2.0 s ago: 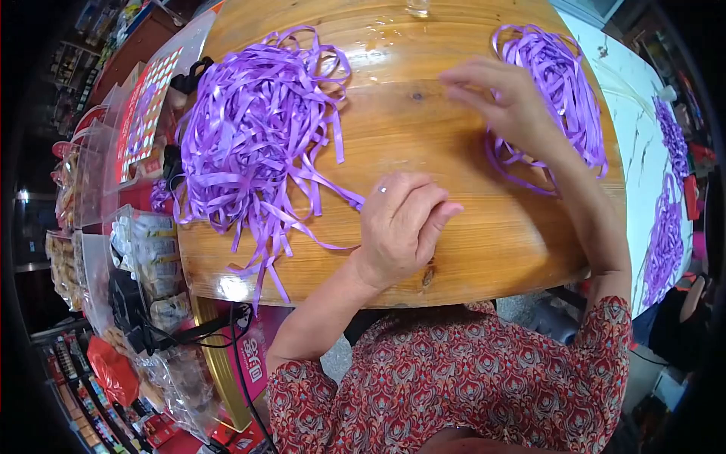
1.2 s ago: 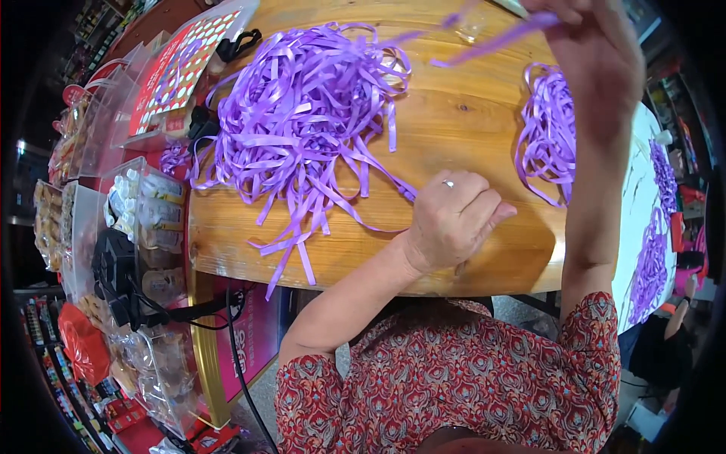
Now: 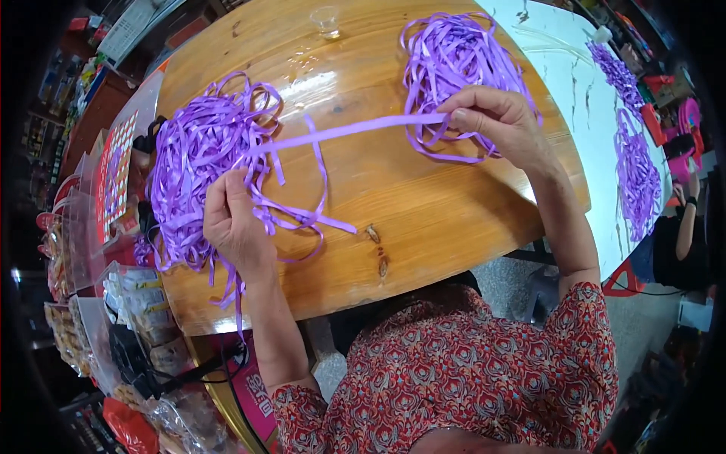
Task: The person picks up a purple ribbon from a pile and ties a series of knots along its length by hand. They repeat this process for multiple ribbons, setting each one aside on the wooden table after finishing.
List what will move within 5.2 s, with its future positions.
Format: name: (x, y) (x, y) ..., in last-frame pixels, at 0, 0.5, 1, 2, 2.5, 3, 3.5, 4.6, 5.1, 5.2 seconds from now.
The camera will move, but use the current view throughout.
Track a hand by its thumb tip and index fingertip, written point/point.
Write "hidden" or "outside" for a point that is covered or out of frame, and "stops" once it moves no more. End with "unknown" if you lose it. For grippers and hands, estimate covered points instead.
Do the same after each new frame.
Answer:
purple satin ribbon: (346, 129) (355, 153) (343, 177) (335, 160) (392, 169) (398, 151) (398, 144) (338, 159) (402, 160) (400, 158)
left hand: (234, 178)/(239, 171) (377, 142)/(370, 118) (444, 166)/(439, 165) (412, 170)/(410, 165) (409, 168)/(408, 161) (387, 159)/(384, 147) (393, 165)/(392, 152) (403, 168)/(403, 162) (404, 163)/(403, 160) (402, 160)/(401, 159)
right hand: (457, 118)/(443, 115) (444, 134)/(425, 119) (477, 149)/(456, 139) (436, 166)/(425, 151) (442, 186)/(435, 176) (426, 163)/(403, 145) (422, 175)/(419, 153) (433, 178)/(415, 157) (427, 155)/(421, 139) (426, 155)/(423, 141)

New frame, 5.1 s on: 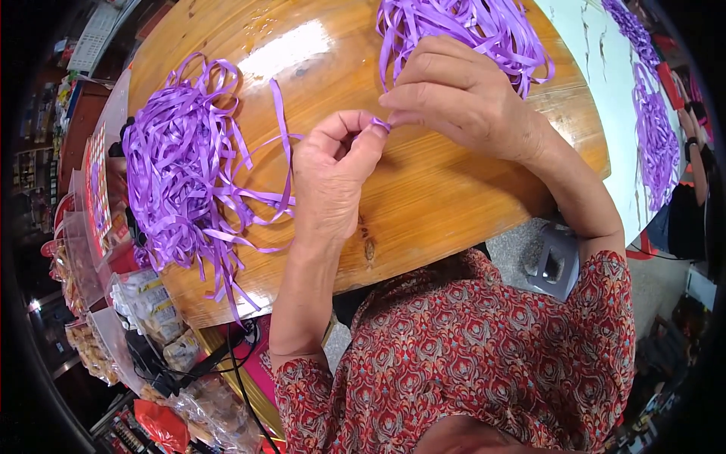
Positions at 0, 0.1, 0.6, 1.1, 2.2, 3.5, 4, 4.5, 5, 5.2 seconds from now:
purple satin ribbon: (380, 124) (379, 120) (378, 119) (378, 124) (385, 120) (358, 156) (346, 152) (376, 126) (306, 156) (339, 121)
left hand: (384, 127)/(384, 123) (381, 124)/(380, 122) (382, 126)/(378, 121) (365, 132)/(371, 122) (378, 134)/(377, 121) (390, 136)/(392, 133) (378, 136)/(376, 135) (354, 146)/(354, 126) (94, 234)/(101, 224) (110, 225)/(116, 204)
right hand: (413, 116)/(400, 97) (411, 116)/(403, 99) (398, 119)/(403, 122) (395, 122)/(394, 127) (406, 124)/(408, 118) (431, 139)/(414, 116) (425, 119)/(409, 88) (389, 145)/(357, 116) (413, 144)/(391, 137) (462, 94)/(443, 85)

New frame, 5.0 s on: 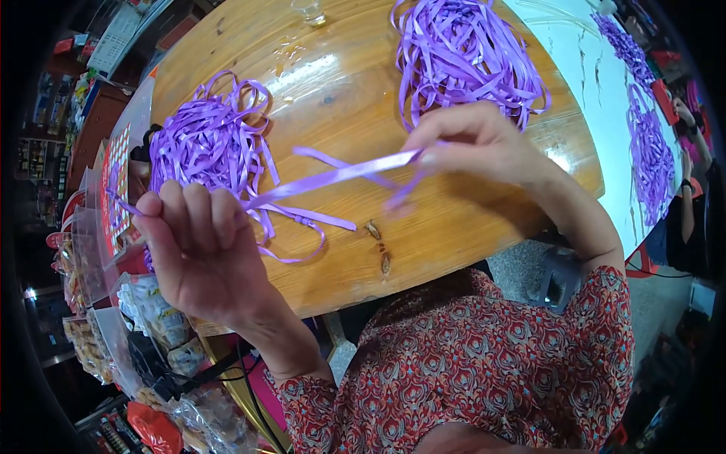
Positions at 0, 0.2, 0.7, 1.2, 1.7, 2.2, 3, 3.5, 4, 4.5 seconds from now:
purple satin ribbon: (346, 173) (371, 146) (383, 162) (359, 151) (310, 167) (407, 134) (392, 142) (315, 156) (308, 158) (304, 161)
left hand: (135, 219)/(150, 208) (144, 217)/(154, 199) (404, 161)/(374, 113) (298, 178)/(295, 169) (404, 149)/(407, 138) (383, 147)/(383, 141) (386, 141)/(381, 127) (387, 150)/(390, 150) (398, 153)/(399, 154) (405, 153)/(404, 152)
right hand: (428, 169)/(409, 163) (469, 126)/(453, 119) (415, 158)/(387, 128) (426, 139)/(419, 130) (420, 155)/(410, 130) (451, 102)/(440, 83) (436, 137)/(419, 127) (441, 134)/(424, 118) (428, 153)/(410, 141) (429, 151)/(418, 143)

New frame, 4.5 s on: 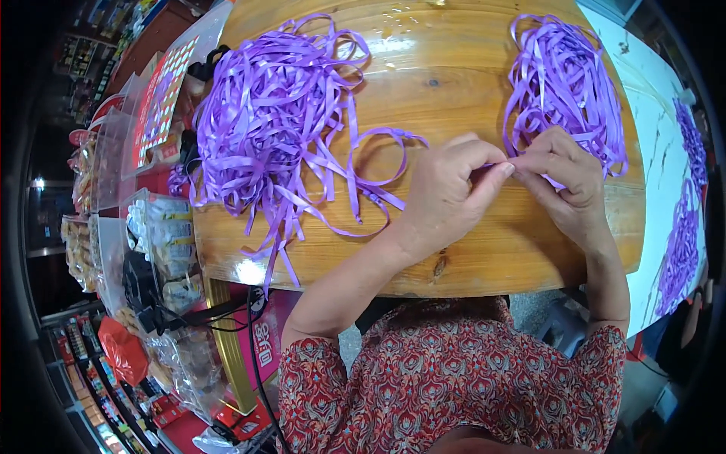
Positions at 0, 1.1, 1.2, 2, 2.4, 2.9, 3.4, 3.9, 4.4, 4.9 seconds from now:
purple satin ribbon: (397, 134) (412, 141) (414, 142) (417, 143) (416, 143) (465, 159) (478, 162) (503, 157) stops
left hand: (501, 167)/(501, 165) (506, 162)/(506, 150) (506, 162)/(505, 151) (501, 170)/(504, 164) (495, 174)/(497, 170) (496, 165)/(493, 162) (502, 168)/(499, 157) stops
right hand: (523, 173)/(518, 162) (519, 166)/(514, 144) (519, 166)/(515, 145) (522, 179)/(511, 157) (523, 192)/(508, 163) (512, 174)/(516, 159) (516, 160)/(512, 160) (520, 167)/(515, 155) (519, 167)/(518, 158) (516, 167)/(512, 165)

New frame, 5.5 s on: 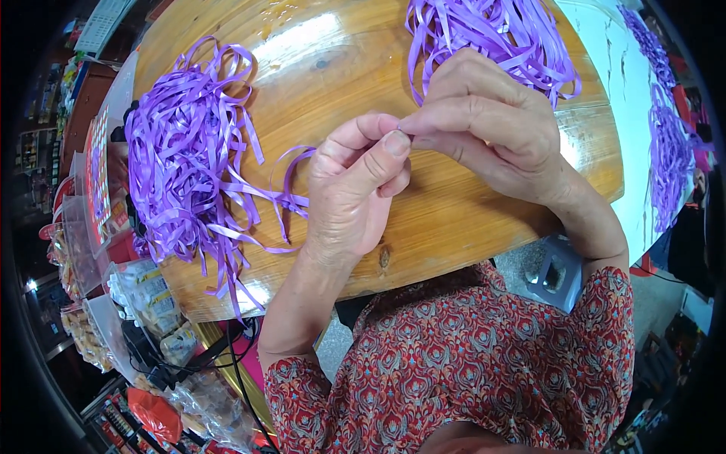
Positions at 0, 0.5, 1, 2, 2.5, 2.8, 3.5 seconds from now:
purple satin ribbon: (302, 152) (417, 134) (416, 127) (397, 123) (367, 160) (371, 152) (321, 132)
left hand: (394, 141)/(397, 125) (415, 151)/(411, 130) (407, 145)/(404, 122) (374, 135)/(370, 125) (407, 147)/(404, 138) (405, 139)/(404, 131) (300, 177)/(301, 162)
right hand: (429, 139)/(419, 121) (437, 138)/(440, 130) (439, 123)/(436, 115) (476, 92)/(473, 68) (447, 155)/(435, 121) (453, 117)/(456, 102) (549, 10)/outside

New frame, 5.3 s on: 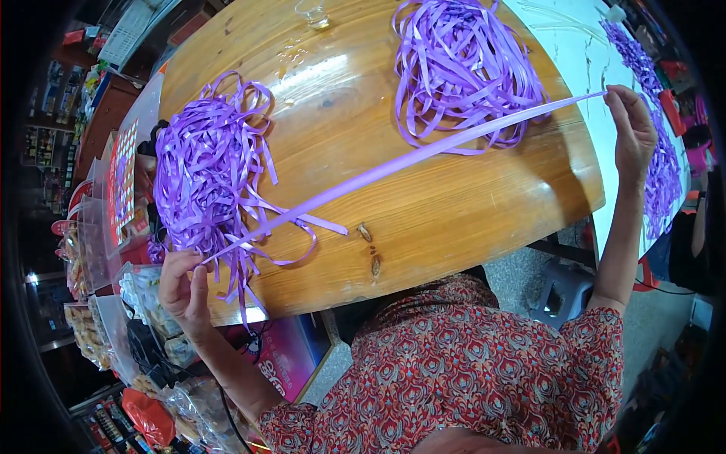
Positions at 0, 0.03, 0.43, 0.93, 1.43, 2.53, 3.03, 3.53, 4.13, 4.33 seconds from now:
purple satin ribbon: (397, 165) (397, 165) (371, 158) (341, 163) (362, 200) (343, 204) (343, 204) (349, 208) (350, 208) (357, 209)
left hand: (199, 268)/(199, 260) (198, 268)/(198, 261) (185, 264)/(187, 254) (160, 248)/(172, 240) (267, 212)/(276, 209) (336, 215)/(334, 201) (336, 214)/(338, 207) (341, 214)/(344, 210) (342, 216)/(341, 209) (348, 222)/(345, 207)
right hand: (612, 101)/(609, 86) (614, 99)/(610, 84) (614, 85)/(609, 71) (614, 73)/(606, 61) (487, 95)/(464, 70) (362, 210)/(343, 194) (372, 197)/(358, 188) (372, 195)/(354, 189) (369, 213)/(350, 191) (369, 219)/(346, 187)

